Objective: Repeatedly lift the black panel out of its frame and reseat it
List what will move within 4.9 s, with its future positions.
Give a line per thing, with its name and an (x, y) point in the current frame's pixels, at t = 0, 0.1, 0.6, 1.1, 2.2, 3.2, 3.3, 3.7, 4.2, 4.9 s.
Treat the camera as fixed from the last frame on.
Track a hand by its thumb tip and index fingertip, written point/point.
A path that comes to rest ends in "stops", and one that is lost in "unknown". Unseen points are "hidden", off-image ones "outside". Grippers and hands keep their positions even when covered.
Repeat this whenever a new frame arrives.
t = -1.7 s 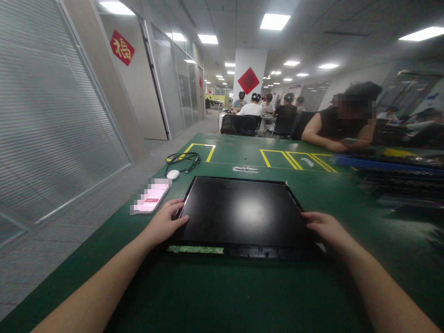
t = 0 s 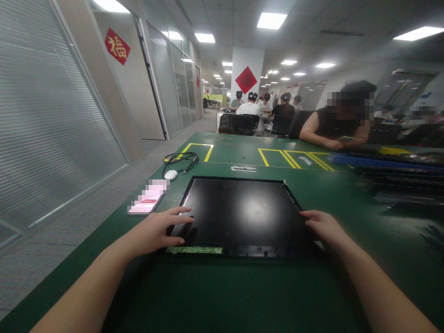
left hand: (181, 239)/(195, 222) (182, 240)/(195, 221) (180, 239)/(194, 221) (185, 216)/(187, 210) (178, 214)/(188, 206) (181, 215)/(187, 205) (180, 214)/(185, 200) (179, 214)/(182, 209) (182, 204)/(180, 194) (192, 214)/(188, 197)

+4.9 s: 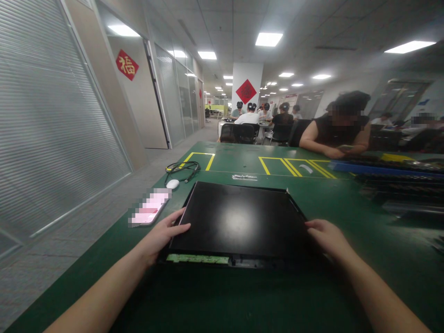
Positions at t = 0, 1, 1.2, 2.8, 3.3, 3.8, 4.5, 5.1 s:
black flat display panel: (241, 218) (240, 217) (240, 213) hidden (347, 208) (341, 207) (335, 206) (332, 203)
left hand: (193, 224)/(189, 207) (191, 219)/(191, 200) (190, 218)/(190, 197) (194, 239)/(198, 223) stops
right hand: (310, 229)/(304, 226) (309, 229)/(303, 224) (307, 225)/(304, 216) unknown

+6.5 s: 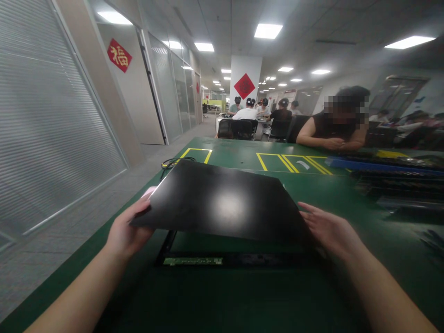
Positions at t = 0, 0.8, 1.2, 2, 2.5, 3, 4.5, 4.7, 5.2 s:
black flat display panel: (226, 201) (232, 205) (233, 207) (236, 209) stops
left hand: (156, 203)/(161, 191) (174, 211)/(178, 198) (179, 215)/(180, 202) (183, 216)/(184, 202) (186, 217)/(186, 204) (187, 219)/(186, 208) (188, 221)/(186, 208) (188, 221)/(187, 208) (188, 222)/(189, 207)
right hand: (310, 213)/(299, 204) (309, 211)/(306, 210) (310, 210)/(308, 209) unknown

